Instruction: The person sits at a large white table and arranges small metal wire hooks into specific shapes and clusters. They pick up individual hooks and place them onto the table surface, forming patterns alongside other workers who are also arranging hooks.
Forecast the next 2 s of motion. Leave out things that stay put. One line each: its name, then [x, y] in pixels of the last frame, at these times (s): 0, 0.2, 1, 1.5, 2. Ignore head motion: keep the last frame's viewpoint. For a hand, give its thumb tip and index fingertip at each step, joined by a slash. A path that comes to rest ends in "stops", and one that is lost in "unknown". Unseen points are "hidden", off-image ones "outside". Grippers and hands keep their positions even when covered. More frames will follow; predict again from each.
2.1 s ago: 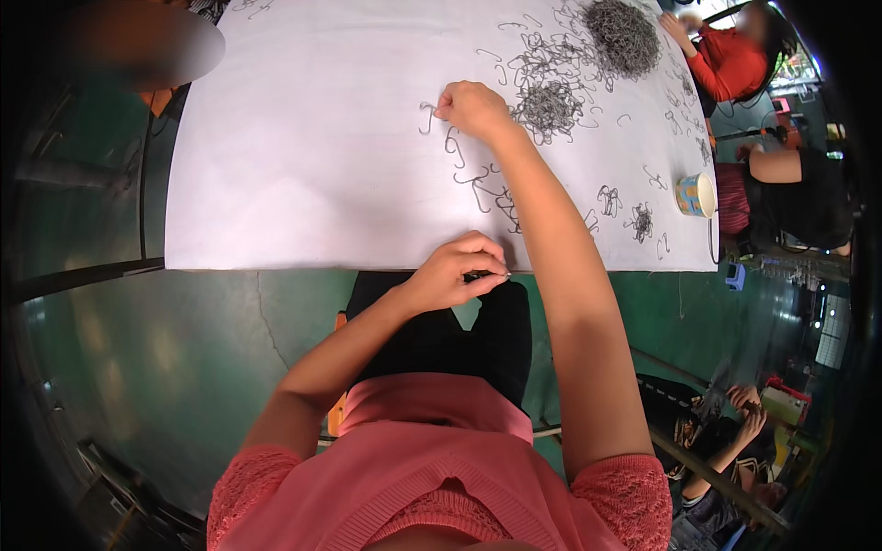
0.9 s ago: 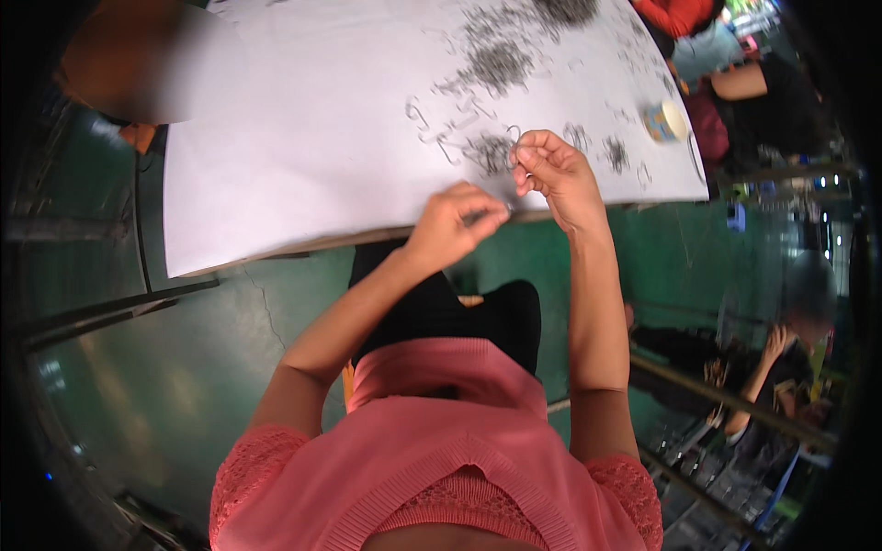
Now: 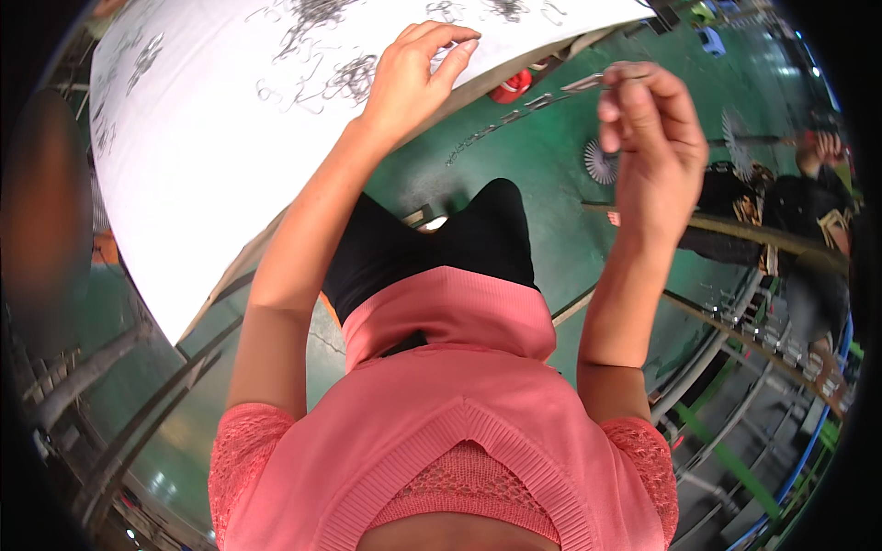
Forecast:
chain of wire hooks and metal clips: [531, 106] [672, 135] [795, 346] [805, 356] [793, 364]
curved wire hook: [617, 79] [792, 153] hidden hidden hidden
left hand: [471, 48]/[473, 38] [497, 74]/[511, 48] [449, 75]/[497, 57] [456, 82]/[495, 60] [450, 83]/[490, 62]
right hand: [633, 84]/[627, 69] [802, 176]/[795, 143] unknown

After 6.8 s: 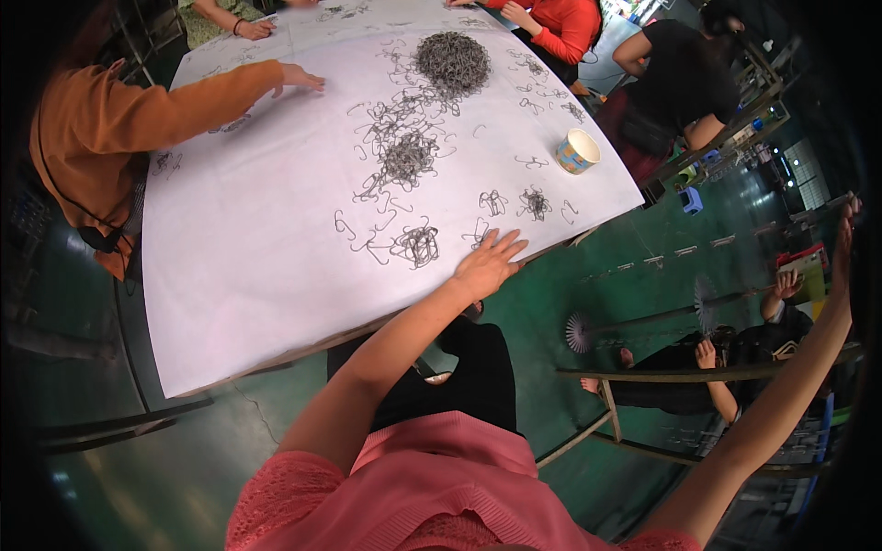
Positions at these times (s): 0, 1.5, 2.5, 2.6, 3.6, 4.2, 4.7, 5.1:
chain of wire hooks and metal clips: [717, 244] [725, 295] [702, 256] [703, 256] [729, 461] [762, 462] [789, 444] [789, 443]
left hand: [503, 275]/[515, 268] [491, 279]/[510, 271] [489, 280]/[507, 273] [484, 279]/[504, 272] [473, 264]/[498, 262] [472, 261]/[490, 262] stops

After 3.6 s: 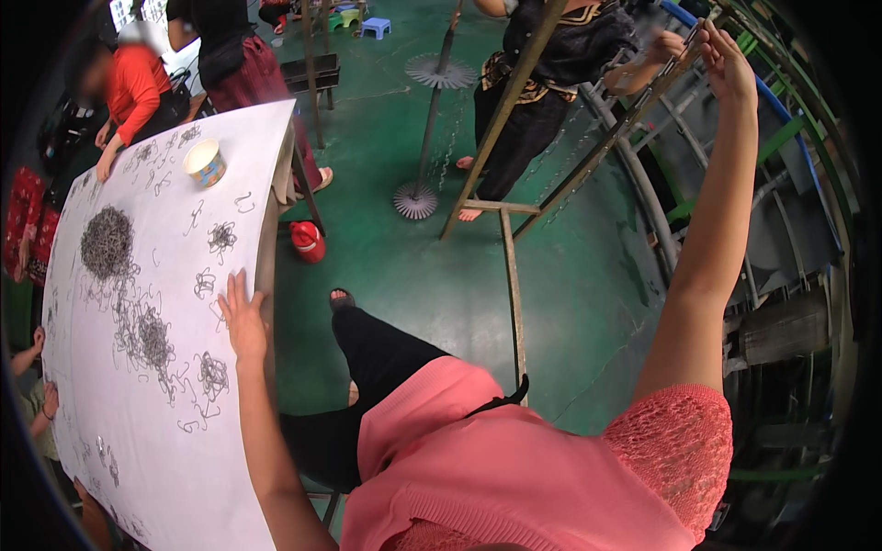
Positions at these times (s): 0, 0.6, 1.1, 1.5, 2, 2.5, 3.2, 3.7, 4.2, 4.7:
chain of wire hooks and metal clips: [613, 124] [645, 86] [648, 47] [647, 47] hidden hidden hidden hidden hidden hidden
left hand: [254, 322]/[259, 298] [253, 320]/[259, 304] [258, 323]/[261, 307] [254, 321]/[260, 308] [253, 318]/[260, 300] [262, 306]/[265, 295] [256, 321]/[249, 305] [205, 390]/[181, 393] [209, 430]/[193, 412] [183, 421]/[173, 408]
right hand: [713, 31]/[705, 21] outside/[745, 3] unknown

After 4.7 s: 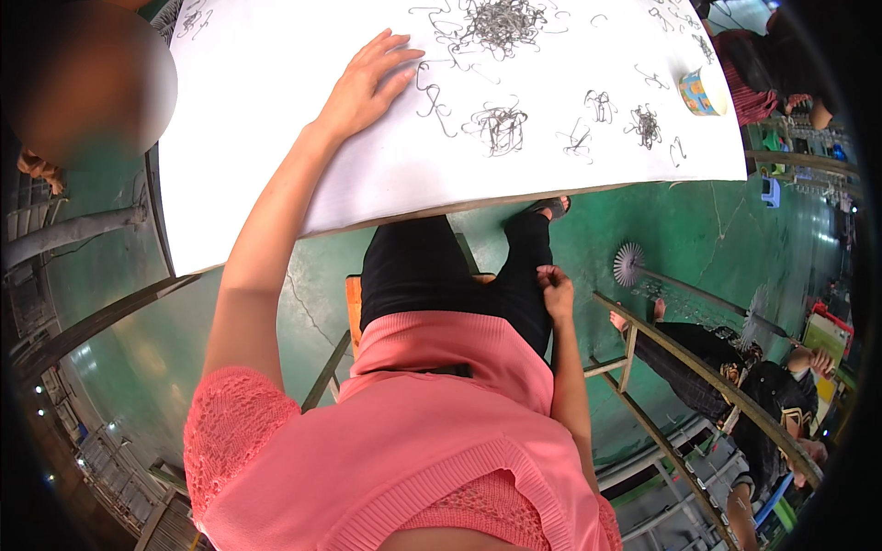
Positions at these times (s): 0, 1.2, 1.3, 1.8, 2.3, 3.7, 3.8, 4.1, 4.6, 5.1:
thin wire hook: hidden hidden hidden [456, 25] [585, 62] [583, 19] [582, 18] [579, 18] [575, 19] [557, 33]
left hand: [408, 73]/[420, 54] [371, 47]/[383, 28] [371, 46]/[384, 27] [366, 40]/[377, 23] [365, 34]/[378, 19] [366, 39]/[379, 23] [366, 38]/[379, 22] [439, 2]/outside [531, 19]/[528, 13] [490, 29]/[481, 26]
right hand: [542, 276]/[540, 269] outside outside [463, 35]/[465, 38] [588, 72]/[589, 63] [603, 31]/[603, 30] [599, 26]/[599, 26] [591, 21]/[594, 24] [588, 20]/[592, 23] [560, 34]/[564, 38]

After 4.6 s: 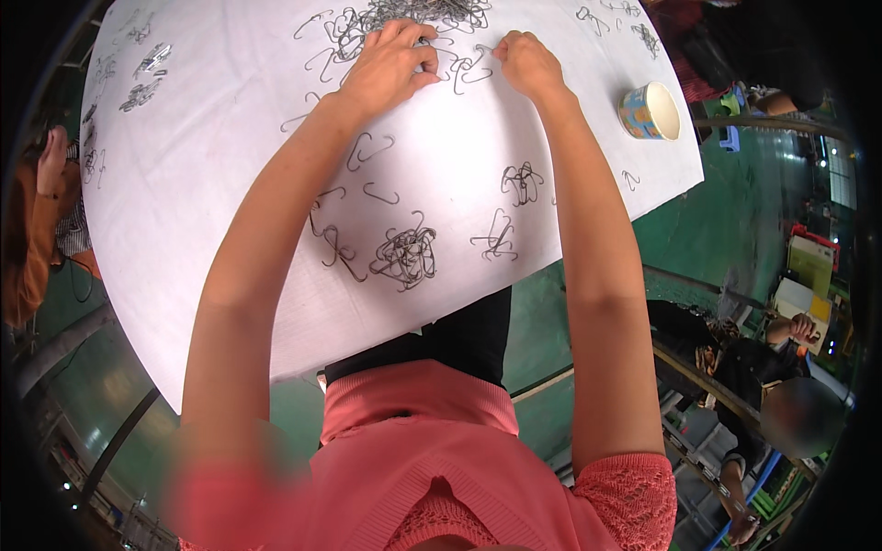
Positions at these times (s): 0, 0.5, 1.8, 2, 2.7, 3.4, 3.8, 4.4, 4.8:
thin wire hook: [485, 50] [463, 84] [405, 247] [425, 215] [493, 117] [502, 56] [711, 375] [678, 402] [672, 404]
small shiny metal clip: hidden hidden hidden hidden [211, 54] [453, 103] [696, 346] [669, 395] [661, 397]
left hand: [428, 77]/[423, 70] [369, 148]/[359, 143] [178, 88]/[178, 84] [166, 75]/[164, 75] [209, 53]/[201, 52] [458, 119]/[459, 106] [687, 350]/[689, 340] [666, 395]/[670, 390] [655, 396]/[668, 385]
right hand: [501, 49]/[506, 48] [466, 85]/[473, 86] [408, 257]/[413, 236] [430, 273]/[434, 257] [499, 122]/[496, 121] [512, 68]/[503, 69] [705, 383]/[701, 375] [674, 407]/[670, 402] [671, 405]/[668, 401]

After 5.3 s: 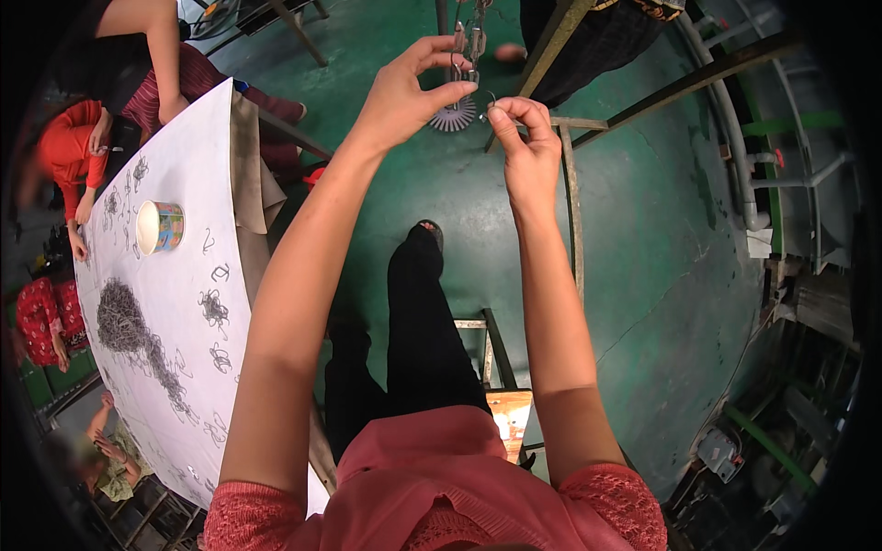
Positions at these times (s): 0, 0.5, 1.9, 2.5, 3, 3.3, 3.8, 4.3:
C-shaped wire hook: [245, 445] [245, 445] [245, 445] [244, 445] [251, 467] [251, 467] [251, 467] hidden
left hand: [470, 90]/[458, 44] [471, 85]/[465, 57] [226, 502]/[214, 495] [267, 470]/[257, 462] [270, 475]/[261, 470] [271, 483]/[263, 479] [273, 480]/[262, 480] [260, 445]/[232, 455]
right hand: [492, 111]/[493, 108] [481, 110]/[486, 105] [308, 306]/[295, 291] [237, 429]/[237, 431] [268, 444]/[265, 442] [286, 448]/[282, 446] [255, 441]/[249, 442] [226, 419]/[215, 415]

